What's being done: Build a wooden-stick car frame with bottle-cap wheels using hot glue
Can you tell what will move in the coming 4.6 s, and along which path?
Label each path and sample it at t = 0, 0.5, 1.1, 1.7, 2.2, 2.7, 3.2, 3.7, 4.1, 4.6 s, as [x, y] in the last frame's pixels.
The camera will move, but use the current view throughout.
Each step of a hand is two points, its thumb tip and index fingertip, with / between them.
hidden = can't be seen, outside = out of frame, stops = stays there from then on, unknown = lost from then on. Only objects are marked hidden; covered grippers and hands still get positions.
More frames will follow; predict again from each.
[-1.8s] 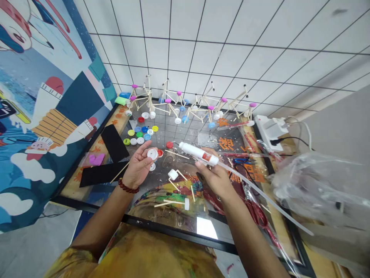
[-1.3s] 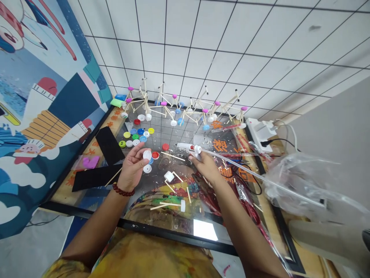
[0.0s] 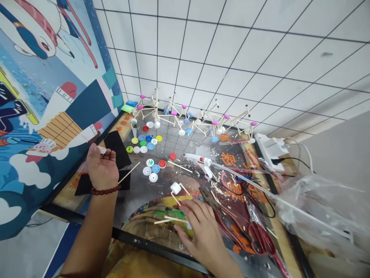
white bottle cap wheel: [101, 150] [171, 181] [171, 179] [177, 186] [179, 188] [183, 192] [182, 188] [185, 197] [181, 198] [177, 193]
wooden axle stick with a white cap: [178, 220] [176, 220] [176, 218] [186, 195] [185, 195] [186, 197] [187, 194] [192, 199] [190, 201] [184, 201]
left hand: [95, 145]/[97, 146] [172, 188]/[166, 161] [170, 183]/[169, 162] [174, 191]/[175, 167] [177, 197]/[177, 169] [181, 203]/[176, 164] [178, 192]/[175, 163] [188, 207]/[180, 167] [186, 208]/[178, 168] [182, 200]/[179, 170]
right hand: [181, 223]/[179, 210] [182, 224]/[180, 214] [185, 220]/[182, 219] [194, 204]/[189, 197] [191, 201]/[186, 198] [190, 201]/[185, 198] [192, 200]/[189, 197] [198, 200]/[190, 200] [195, 202]/[188, 202] [186, 205]/[189, 188]

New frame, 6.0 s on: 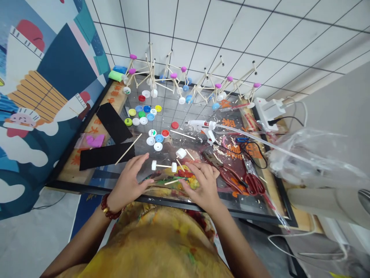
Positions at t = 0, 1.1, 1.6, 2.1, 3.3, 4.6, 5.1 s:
white bottle cap wheel: [154, 165] [154, 165] [159, 161] [168, 152] [171, 173] [183, 178] [172, 176]
wooden axle stick with a white cap: [165, 167] [165, 167] [171, 163] [174, 160] [183, 172] hidden [184, 178]
left hand: [151, 178]/[150, 155] [133, 175]/[131, 164] [156, 172]/[161, 164] [172, 161]/[175, 163] [178, 175]/[184, 162] [189, 184]/[190, 173] [176, 180]/[178, 165]
right hand: [183, 178]/[186, 165] [205, 175]/[205, 171] [194, 172]/[193, 158] [182, 172]/[184, 155] [189, 176]/[190, 167] [188, 180]/[189, 183] [188, 180]/[186, 171]

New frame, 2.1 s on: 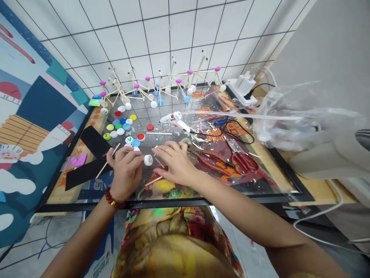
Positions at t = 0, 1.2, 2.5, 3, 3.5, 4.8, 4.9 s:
white bottle cap wheel: [136, 151] [137, 169] [152, 172] [149, 175] stops
wooden axle stick with a white cap: [145, 158] [150, 166] hidden [159, 174] [161, 173] stops
left hand: [142, 160]/[147, 161] [148, 171]/[146, 155] [158, 177]/[157, 165] [152, 178]/[151, 162] [150, 178]/[149, 160] [153, 182]/[152, 162] [154, 183]/[151, 161]
right hand: [155, 168]/[152, 150] [156, 169]/[155, 160] [159, 174]/[161, 176] [161, 174]/[157, 166] [170, 180]/[162, 162] [171, 180]/[161, 160] [171, 182]/[164, 161]

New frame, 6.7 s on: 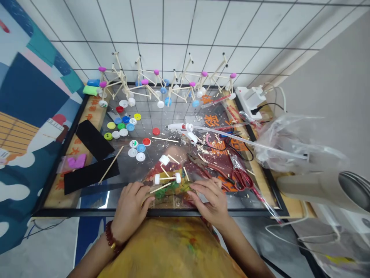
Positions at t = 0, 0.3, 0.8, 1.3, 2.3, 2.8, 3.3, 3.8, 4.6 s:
long wooden stick: [111, 164] [111, 164] [114, 160] [118, 157] [127, 170] [151, 168] [141, 171] [132, 156] [132, 156]
medium wooden stick: [165, 140] [165, 140] [165, 140] [165, 140] [168, 142] [157, 153] [167, 167] [185, 170] [179, 197]
wooden stick: [161, 188] [167, 198] [200, 173] [187, 158] [184, 158] stops
left hand: [152, 195]/[152, 192] [152, 200]/[155, 204] [109, 162]/[109, 161] [116, 156]/[116, 160] [131, 156]/[129, 155] [158, 166]/[158, 157] [148, 166]/[148, 166] [133, 168]/[124, 152] [158, 185]/[162, 170]
right hand: [192, 191]/[191, 188] [185, 202]/[181, 197] [206, 177]/[202, 173] [190, 159]/[189, 161] [180, 148]/[181, 150] [160, 171]/[160, 170] [183, 173]/[182, 175] [192, 183]/[191, 183] [175, 203]/[179, 211]

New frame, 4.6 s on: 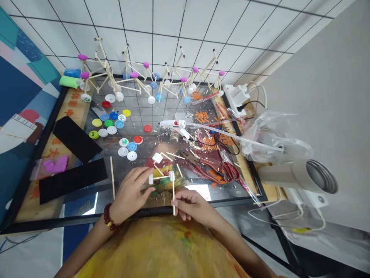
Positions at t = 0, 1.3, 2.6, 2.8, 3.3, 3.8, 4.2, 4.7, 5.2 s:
white bottle cap wheel: [151, 179] [148, 187] stops
wooden axle stick with a white cap: [162, 178] [159, 187] stops
thick white bottle cap: [157, 158] [157, 158] [157, 158] [158, 157] [158, 156] [154, 148] stops
medium wooden stick: [173, 195] [151, 201] hidden hidden hidden hidden hidden hidden hidden
short wooden stick: [179, 170] [179, 170] [179, 170] [179, 170] [179, 170] [179, 170] [179, 171] [178, 173] [166, 160]
short wooden stick: [166, 157] [166, 157] [166, 157] [167, 156] [166, 154] [153, 136] stops
left hand: [151, 185]/[155, 169] [150, 195]/[154, 195] [154, 161]/[149, 151] [162, 161]/[159, 152] [162, 158]/[160, 152] [158, 151]/[157, 142] [158, 151]/[156, 145] [157, 152]/[155, 149] [156, 152]/[158, 145]
right hand: [171, 201]/[175, 209] [158, 216]/[164, 217] [175, 166]/[173, 161] [170, 160]/[171, 157] [172, 157]/[171, 158] [183, 165]/[181, 167] [166, 170]/[167, 169] [182, 174]/[183, 176] [170, 161]/[171, 163]

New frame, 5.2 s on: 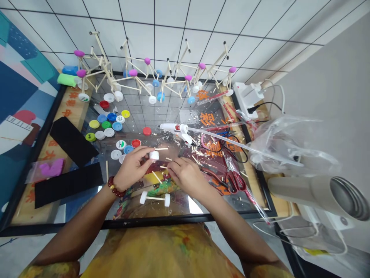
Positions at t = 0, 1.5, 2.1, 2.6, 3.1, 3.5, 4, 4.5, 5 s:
white hot glue gun: [177, 129] [183, 156] [183, 158] [183, 158] [183, 158] stops
left hand: [154, 159]/[157, 152] [149, 154]/[150, 146] stops
right hand: [169, 169]/[170, 170] [181, 166]/[176, 158] [181, 167]/[175, 160] [181, 167]/[176, 161] [181, 167]/[176, 159] [181, 167]/[176, 157] [182, 167]/[176, 157] [182, 168]/[177, 163] [182, 168]/[178, 164]

